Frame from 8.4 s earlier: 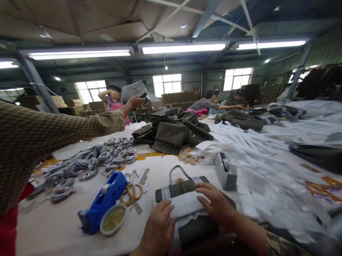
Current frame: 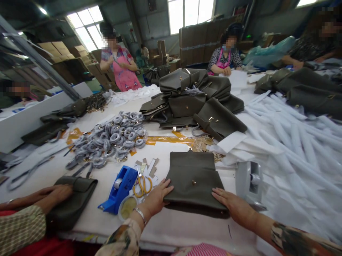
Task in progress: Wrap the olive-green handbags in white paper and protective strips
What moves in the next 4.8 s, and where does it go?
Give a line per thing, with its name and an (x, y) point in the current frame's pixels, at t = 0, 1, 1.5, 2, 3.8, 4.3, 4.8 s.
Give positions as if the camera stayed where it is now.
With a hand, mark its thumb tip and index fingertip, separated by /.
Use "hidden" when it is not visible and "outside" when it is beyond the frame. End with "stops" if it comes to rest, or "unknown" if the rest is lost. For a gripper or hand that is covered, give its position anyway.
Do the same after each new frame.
left hand: (164, 202)/(173, 187) (190, 212)/(198, 200) (158, 211)/(158, 192) (154, 202)/(156, 202) unknown
right hand: (230, 206)/(211, 194) (222, 218)/(204, 202) (204, 212)/(189, 198) (205, 214)/(186, 199) (239, 219)/(235, 217) (231, 210)/(226, 207) (232, 210)/(221, 197)

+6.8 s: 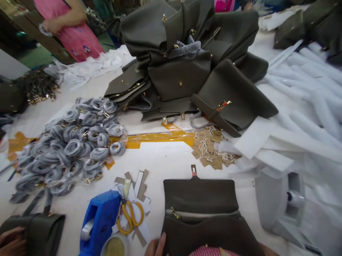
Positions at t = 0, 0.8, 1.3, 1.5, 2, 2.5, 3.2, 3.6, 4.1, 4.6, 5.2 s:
olive-green handbag with gold clasp: hidden (198, 207) (195, 199) (198, 199) (200, 219) (206, 223) (212, 233) (211, 226) (210, 209) (212, 206) (213, 205)
brown hang tag with string: hidden hidden hidden hidden hidden hidden hidden hidden hidden (212, 157) (242, 122)

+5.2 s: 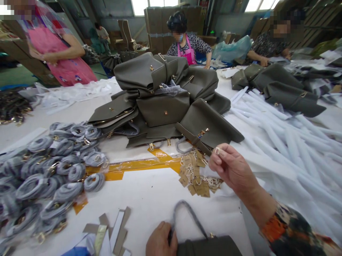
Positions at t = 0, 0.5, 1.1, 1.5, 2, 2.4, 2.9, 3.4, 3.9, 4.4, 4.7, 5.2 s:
olive-green handbag with gold clasp: (206, 247) outside outside outside outside outside outside outside outside outside outside outside
brown hang tag with string: (217, 154) (207, 215) (213, 229) (201, 235) (185, 243) (177, 244) (168, 246) (158, 248) outside (152, 210) (158, 209) (158, 209)
left hand: (170, 232)/(172, 237) (171, 247)/(176, 244) (171, 237)/(174, 244) (160, 238)/(166, 233) (159, 254)/outside (162, 245)/(158, 217) (176, 255)/(163, 217) (152, 246)/outside outside (145, 204)/(144, 208) outside/(181, 243) outside
right hand: (215, 151)/(214, 155) (190, 238)/(184, 241) (183, 231)/(178, 228) (191, 240)/(188, 242) (192, 244)/(178, 238) (181, 255)/(167, 245) (174, 240)/(165, 217) (189, 248)/(189, 253) (181, 233)/(181, 238) (186, 222)/(177, 218) outside/(198, 253) outside

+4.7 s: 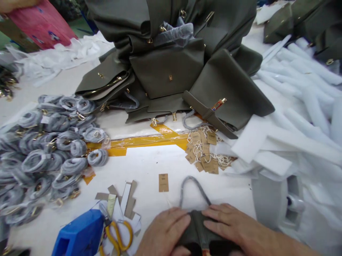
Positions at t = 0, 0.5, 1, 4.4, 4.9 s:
olive-green handbag with gold clasp: (199, 235) outside outside (200, 238) (198, 246)
white foam strip: hidden hidden hidden outside (178, 218)
left hand: (181, 240)/(188, 217) outside outside/(197, 236) (199, 235)/(195, 221) (198, 250)/(198, 233)
right hand: (228, 253)/(205, 224) outside outside/(204, 230) outside (193, 219)/(187, 214)

